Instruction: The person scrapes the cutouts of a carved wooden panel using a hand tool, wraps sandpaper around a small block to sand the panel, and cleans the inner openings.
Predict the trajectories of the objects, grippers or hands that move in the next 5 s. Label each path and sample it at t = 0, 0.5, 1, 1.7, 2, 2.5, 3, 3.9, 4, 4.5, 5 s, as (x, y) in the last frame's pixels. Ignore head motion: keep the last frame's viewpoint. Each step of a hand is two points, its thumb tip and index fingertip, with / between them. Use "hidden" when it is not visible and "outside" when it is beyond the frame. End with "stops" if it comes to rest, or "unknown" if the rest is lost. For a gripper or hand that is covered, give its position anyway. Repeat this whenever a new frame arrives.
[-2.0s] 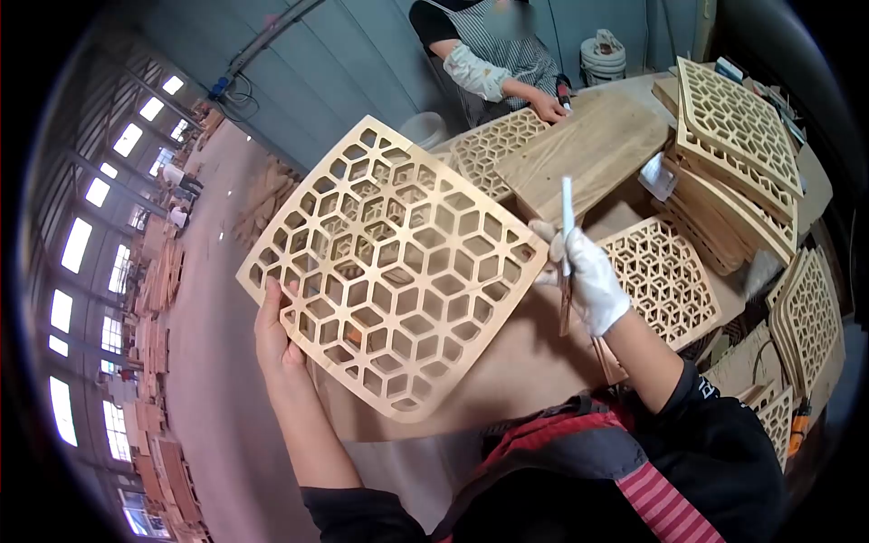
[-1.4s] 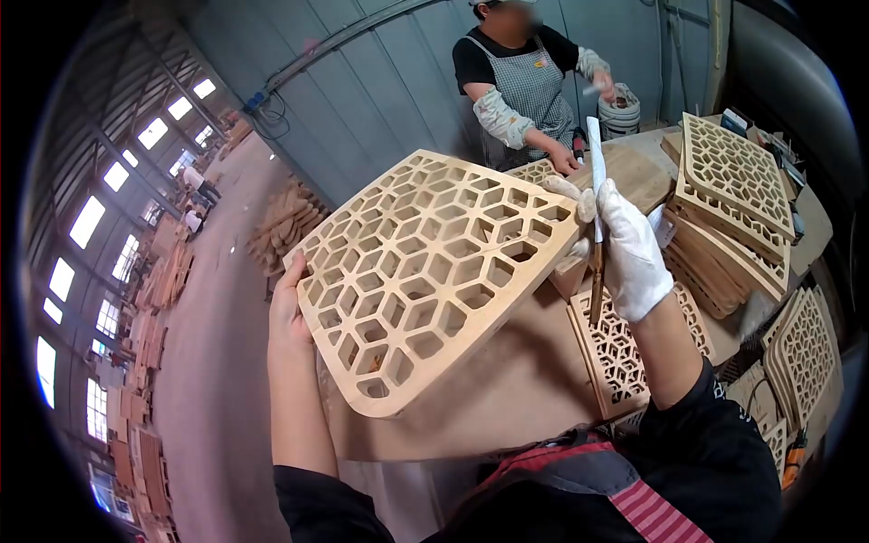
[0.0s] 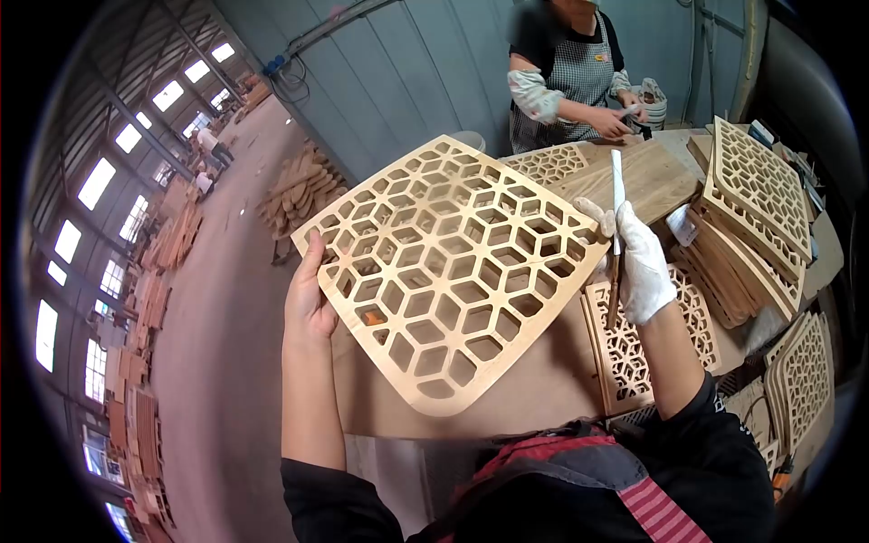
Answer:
carved wooden lattice panel with a rounded corner: (445, 269) (449, 280) (482, 318) (456, 313) (446, 308) (449, 294) (462, 280) (447, 279) (451, 276) stops
slim hand tool with a white sandpaper-wrapped tip: (618, 238) (616, 244) (613, 246) (514, 237) (494, 229) (497, 275) (456, 344) (448, 344) (440, 338) (454, 345) (460, 350)
left hand: (313, 231)/(342, 225) (323, 244)/(346, 241) (387, 332)/(403, 329) (422, 364)/(437, 363) (376, 367)/(385, 349) (404, 314)/(393, 308) (431, 317)/(413, 304) (421, 312)/(406, 292) stops
right hand: (629, 202)/(612, 233) (626, 209)/(611, 239) (614, 202)/(601, 232) (498, 183)/(489, 214) (477, 173)/(471, 204) (492, 284)/(481, 265) (457, 347)/(461, 355) (458, 356)/(454, 353) (453, 351)/(446, 348) (466, 359)/(465, 360) (471, 361)/(471, 364)

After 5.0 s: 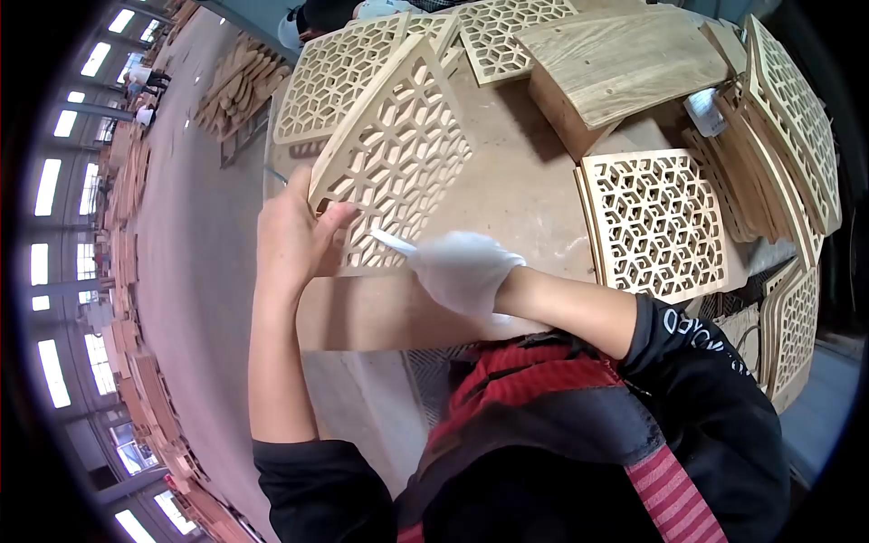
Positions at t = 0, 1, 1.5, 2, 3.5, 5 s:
carved wooden lattice panel with a rounded corner: (396, 152) (379, 165) (376, 170) (365, 168) (373, 174) (381, 153)
slim hand tool with a white sandpaper-wrapped tip: (418, 255) (377, 243) (454, 271) (370, 280) (437, 284) (448, 286)
left hand: (349, 209)/(326, 186) (342, 214)/(320, 186) (328, 199)/(314, 168) (336, 208)/(312, 185) (337, 201)/(316, 170) (333, 199)/(312, 169)
right hand: (435, 272)/(435, 273) (403, 276)/(390, 258) (458, 283)/(469, 288) (385, 286)/(390, 283) (446, 296)/(455, 297) (440, 289)/(456, 289)

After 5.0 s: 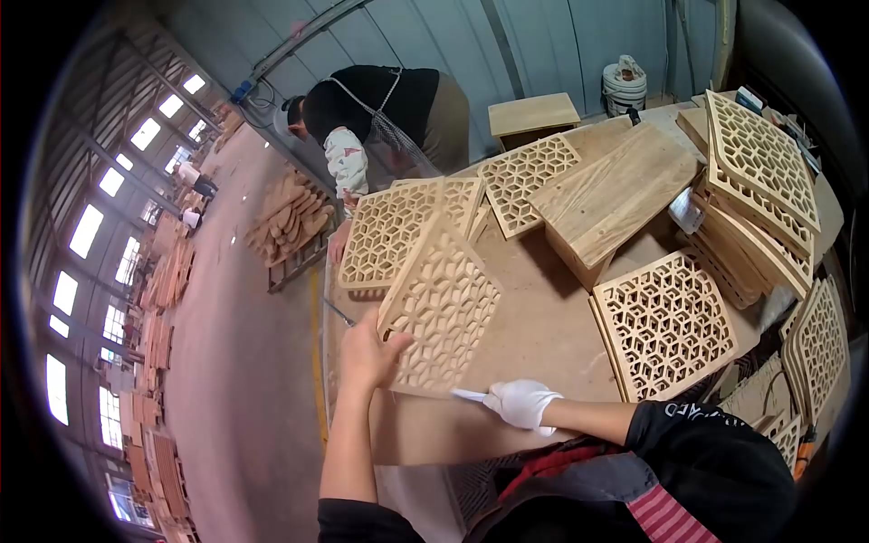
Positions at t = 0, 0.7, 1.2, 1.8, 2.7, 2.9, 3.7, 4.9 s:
carved wooden lattice panel with a rounded corner: (440, 307) (436, 308) (436, 306) (434, 309) (440, 313) (436, 315) (455, 327) (469, 330)
slim hand tool with a white sandpaper-wrapped tip: (492, 400) (495, 374) (462, 345) (459, 344) (523, 368) (519, 377) (498, 382) (484, 368)
left hand: (407, 338)/(390, 316) (403, 334)/(388, 319) (403, 337)/(387, 317) (403, 337)/(388, 316) (409, 337)/(389, 316) (409, 345)/(390, 328) (427, 373)/(407, 357) (444, 375)/(428, 360)
right hand: (485, 403)/(498, 404) (489, 370)/(500, 380) (474, 353)/(470, 347) (462, 350)/(465, 349) (527, 375)/(517, 361) (516, 379)/(530, 384) (496, 387)/(509, 392) (486, 372)/(489, 373)

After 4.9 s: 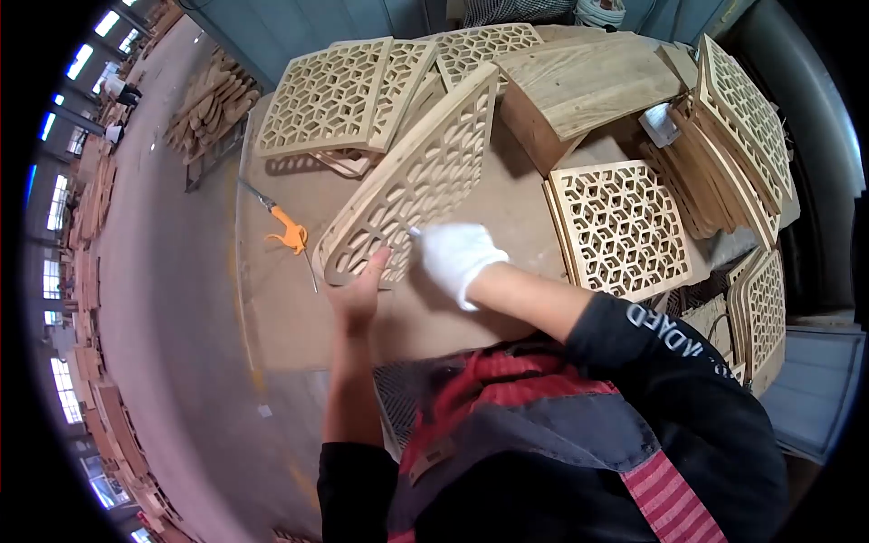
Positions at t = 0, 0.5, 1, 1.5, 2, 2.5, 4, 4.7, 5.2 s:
carved wooden lattice panel with a rounded corner: (418, 187) (417, 186) (393, 189) (446, 178) (422, 179) (429, 172) (455, 172) (408, 182) (406, 185)
slim hand tool with a white sandpaper-wrapped tip: (429, 242) (478, 274) (526, 280) (467, 276) (450, 313) (444, 292) (425, 277) (506, 295) (465, 291)
left hand: (382, 247)/(363, 225) (377, 250)/(349, 230) (340, 216)/(334, 206) (399, 204)/(382, 190) (368, 205)/(353, 190) (388, 199)/(374, 190) (427, 199)/(404, 185) (352, 174)/(342, 171) (372, 160)/(362, 164)
right hand: (432, 247)/(434, 249) (486, 278)/(464, 262) (518, 273)/(524, 289) (459, 280)/(440, 250) (438, 311)/(423, 304) (432, 302)/(433, 300) (401, 287)/(421, 295) (492, 295)/(502, 314) (467, 298)/(435, 269)

